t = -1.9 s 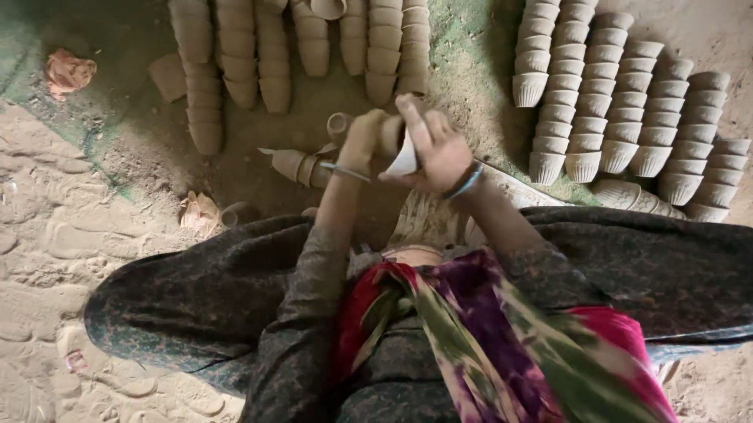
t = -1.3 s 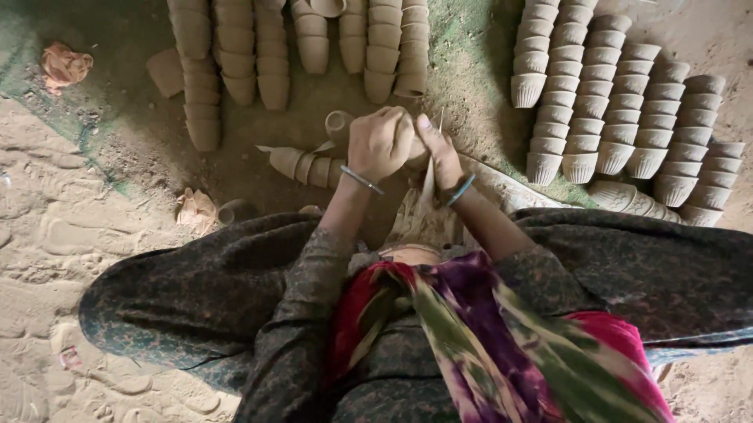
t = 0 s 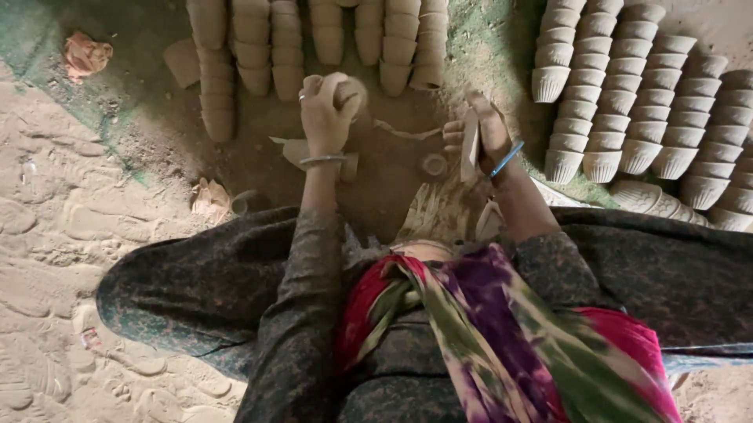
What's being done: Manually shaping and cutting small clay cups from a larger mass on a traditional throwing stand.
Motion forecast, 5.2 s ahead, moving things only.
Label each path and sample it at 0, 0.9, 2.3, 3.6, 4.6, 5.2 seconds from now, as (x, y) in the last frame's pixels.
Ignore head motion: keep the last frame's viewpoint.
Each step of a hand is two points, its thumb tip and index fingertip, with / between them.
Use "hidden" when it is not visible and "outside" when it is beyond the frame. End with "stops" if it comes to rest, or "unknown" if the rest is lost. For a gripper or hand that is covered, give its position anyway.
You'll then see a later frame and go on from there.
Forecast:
small clay cup: (345, 95) (342, 103) (357, 111) stops
small clay cup: (434, 165) (434, 165) hidden (457, 115) (467, 117) (461, 112)
flat white smoothing sheet: (469, 143) (474, 135) (476, 136) (498, 117) (523, 77) (517, 79)
left hand: (357, 94)/(343, 74) (308, 78)/(329, 78) (444, 167)/(443, 140) (446, 105)/(446, 75) (474, 108)/(460, 96) (463, 107)/(453, 88)
right hand: (476, 89)/(464, 105) (460, 102)/(460, 99) (501, 85)/(474, 93) (478, 98)/(464, 77) (508, 64)/(531, 45) (506, 63)/(546, 50)

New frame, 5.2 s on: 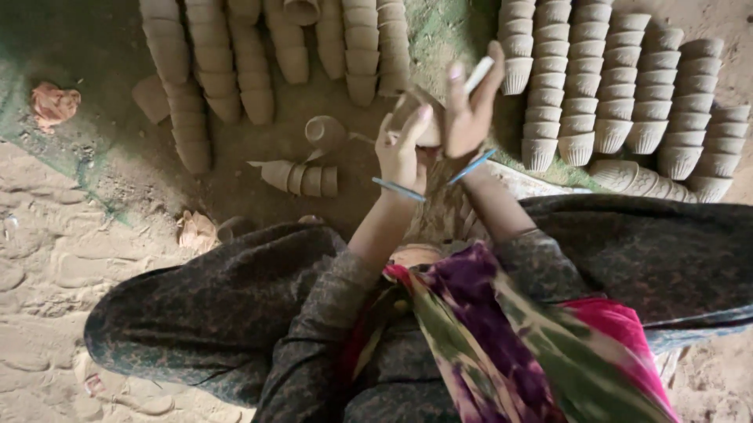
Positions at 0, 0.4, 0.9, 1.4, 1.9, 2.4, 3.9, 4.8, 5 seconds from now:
small clay cup: (420, 119) (425, 118) (421, 117) (424, 119) (430, 121) (429, 120) (407, 110) (415, 122) (384, 126)
flat white smoothing sheet: (475, 79) (490, 65) (474, 72) (479, 66) (463, 102) (456, 115) (439, 95) (448, 106) (392, 142)
left hand: (425, 113)/(414, 95) (431, 113)/(418, 91) (428, 113)/(419, 98) (432, 115)/(427, 101) (430, 119)/(431, 107) (426, 124)/(430, 111) (396, 102)/(409, 93) (394, 108)/(409, 102) (395, 121)/(379, 98)
right hand: (461, 66)/(500, 48) (464, 65)/(481, 32) (457, 58)/(473, 47) (460, 64)/(460, 44) (459, 72)/(424, 105) (457, 82)/(421, 102) (425, 85)/(478, 36) (454, 71)/(447, 45) (371, 158)/(383, 91)

